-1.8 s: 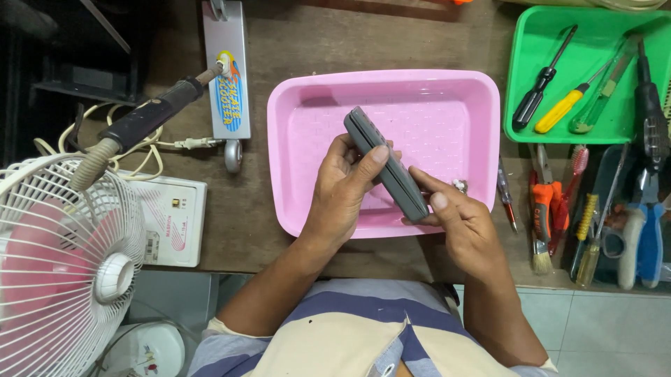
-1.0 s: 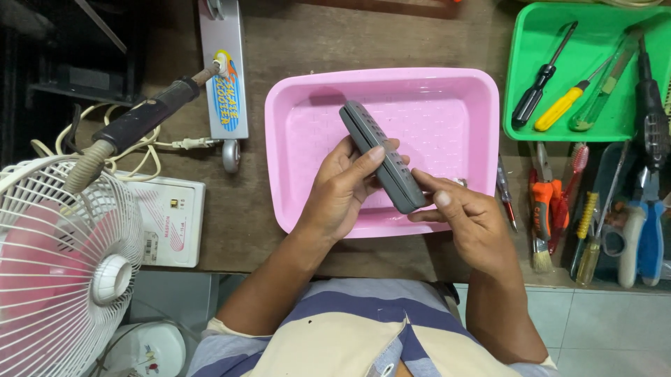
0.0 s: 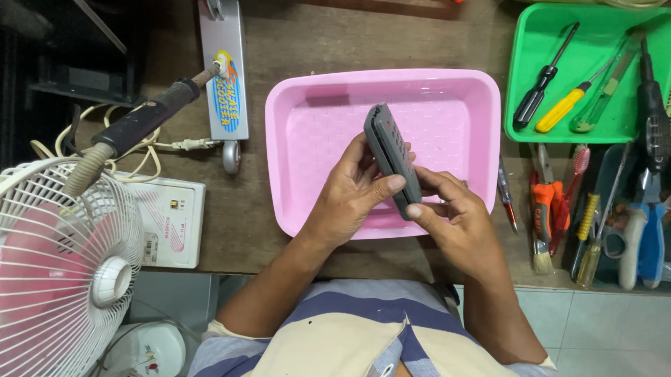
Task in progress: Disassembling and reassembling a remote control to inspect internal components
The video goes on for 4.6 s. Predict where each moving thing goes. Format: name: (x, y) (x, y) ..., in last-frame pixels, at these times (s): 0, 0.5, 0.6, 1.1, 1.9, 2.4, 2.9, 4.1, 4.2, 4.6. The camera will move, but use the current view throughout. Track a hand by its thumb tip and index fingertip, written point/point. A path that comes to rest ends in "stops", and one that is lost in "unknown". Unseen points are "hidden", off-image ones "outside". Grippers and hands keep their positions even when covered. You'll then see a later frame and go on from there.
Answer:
gray remote control: (394, 160) (396, 161) (395, 162) (418, 188) (423, 193) (422, 213) (433, 232) (423, 227) (425, 230) (418, 235)
left hand: (407, 183)/(391, 130) (409, 188)/(392, 131) (407, 186)/(393, 132) (424, 216)/(425, 154) (426, 224)/(426, 150) (428, 234)/(441, 163) (430, 256)/(457, 208) (426, 237)/(446, 221) (419, 229)/(446, 235) (409, 234)/(445, 236)
right hand: (409, 207)/(414, 167) (407, 213)/(416, 170) (406, 213)/(415, 171) (436, 191)/(447, 137) (432, 203)/(451, 153) (426, 213)/(457, 160) (456, 209)/(435, 170) (435, 219)/(434, 195) (433, 226)/(432, 200) (445, 236)/(429, 183)

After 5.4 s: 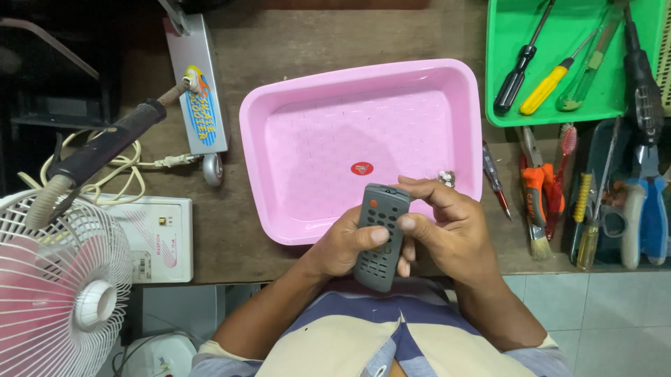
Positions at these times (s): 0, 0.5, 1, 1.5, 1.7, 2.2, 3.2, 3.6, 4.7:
gray remote control: (380, 238) (382, 237) (387, 235) (385, 231) (385, 230) (385, 233) (381, 241) (387, 231) (402, 217)
left hand: (391, 234)/(412, 230) (387, 227)/(408, 224) (391, 229)/(416, 207) (403, 227)/(407, 219) (405, 227)/(403, 218) (403, 231)/(400, 221) (410, 249)/(405, 233) (412, 242)/(389, 222) (425, 247)/(399, 206)
right hand: (410, 229)/(409, 198) (406, 229)/(412, 190) (397, 228)/(403, 176) (404, 220)/(401, 177) (404, 223)/(399, 175) (406, 221)/(397, 180) (400, 233)/(402, 194) (410, 227)/(406, 196) (435, 201)/(416, 175)

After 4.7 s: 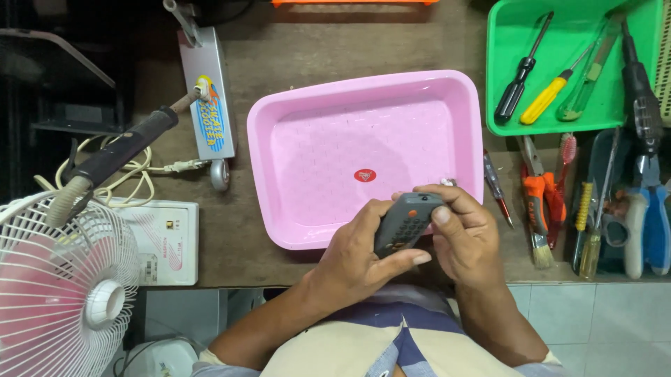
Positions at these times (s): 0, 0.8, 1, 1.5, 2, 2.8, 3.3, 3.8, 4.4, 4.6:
gray remote control: (403, 225) (395, 200) (369, 138) (378, 13) (401, 10) (371, 29) (364, 29) (380, 10) (370, 46) (363, 52)
left hand: (424, 255)/(400, 214) (398, 206)/(408, 185) (375, 141)/(383, 124) outside (346, 6)/outside (339, 12)/outside (326, 4)/outside (326, 10)/outside (349, 45)/outside (355, 44)/(362, 21)
right hand: (435, 210)/(417, 184) (464, 178)/(431, 140) (437, 182)/(432, 128) (459, 112)/(472, 50) (465, 80)/(496, 13) (430, 111)/(462, 63) (409, 157)/(473, 46) (436, 131)/(475, 19) (435, 122)/(452, 59) (434, 120)/(445, 64)

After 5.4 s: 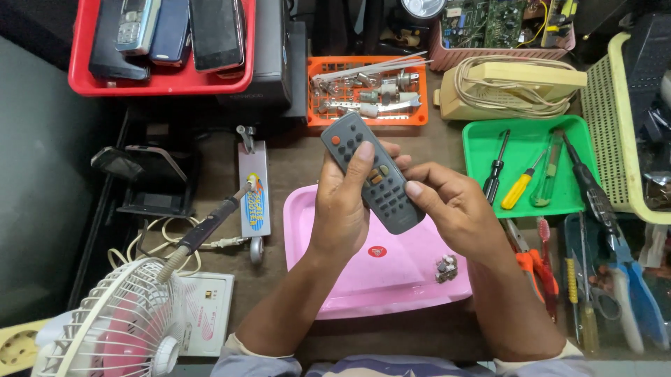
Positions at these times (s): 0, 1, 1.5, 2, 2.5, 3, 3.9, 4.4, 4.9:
gray remote control: (373, 173) (367, 179) (382, 180) (390, 191) (420, 167) (418, 168) (412, 168) (415, 174) (414, 174)
left hand: (367, 146)/(371, 141) (326, 138)/(378, 135) (355, 139)/(370, 111) (370, 145)/(393, 125) (416, 183)/(409, 139) (402, 166)/(416, 138) (398, 174)/(411, 150) (399, 176)/(409, 153) (400, 177)/(408, 155)
right hand: (407, 184)/(392, 180) (387, 207)/(405, 167) (376, 220)/(400, 151) (406, 180)/(410, 167) (437, 155)/(439, 139) (440, 154)/(434, 136) (434, 178)/(432, 179) (437, 184)/(436, 190) (434, 184)/(433, 190)

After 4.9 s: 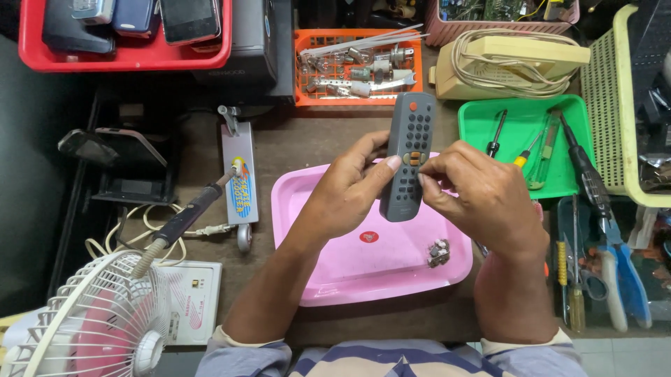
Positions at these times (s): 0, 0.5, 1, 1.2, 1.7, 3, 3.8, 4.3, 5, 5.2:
gray remote control: (408, 157) (409, 160) (409, 158) (410, 159) (410, 160) (403, 142) (376, 158) (377, 165) (378, 161) (387, 150)
left hand: (393, 161)/(402, 137) (397, 162)/(406, 138) (394, 162)/(403, 137) (396, 163)/(405, 138) (397, 165)/(407, 140) (402, 161)/(403, 118) (375, 140)/(363, 95) (353, 124)/(358, 119) (340, 117)/(361, 110) (380, 142)/(367, 102)
right hand: (428, 167)/(427, 175) (424, 167)/(427, 176) (431, 171)/(430, 179) (417, 175)/(416, 182) (416, 178)/(418, 188) (412, 163)/(415, 110) (370, 210)/(393, 129) (369, 208)/(391, 133) (370, 202)/(394, 131) (377, 191)/(402, 118)

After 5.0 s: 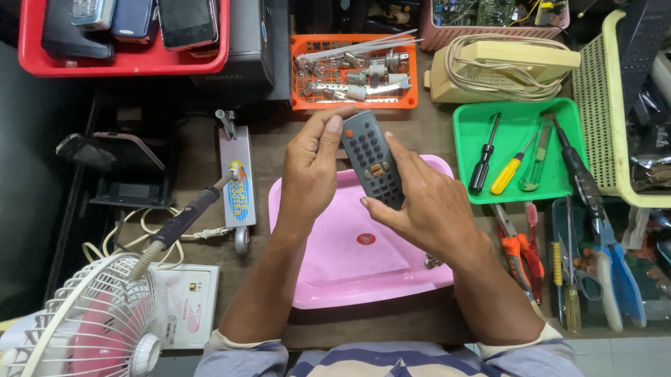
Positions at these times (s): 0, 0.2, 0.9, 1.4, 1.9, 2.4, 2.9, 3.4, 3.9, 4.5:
gray remote control: (374, 163) (383, 152) (389, 158) (392, 150) (405, 140) (389, 114) (321, 51) outside outside outside
left hand: (337, 120)/(357, 113) (376, 144)/(363, 105) (379, 148)/(388, 115) (390, 147)/(382, 105) (367, 140)/(357, 112) (274, 133)/(234, 108) (250, 111)/(190, 107) (286, 65)/(167, 79) (280, 59)/(174, 75) (279, 61)/(179, 74)
right hand: (367, 204)/(390, 134) (374, 192)/(398, 121) (407, 156)/(406, 124) (406, 153)/(409, 119) (414, 146)/(417, 113) (408, 110)/(396, 104) (305, 39)/(305, 42) outside outside outside

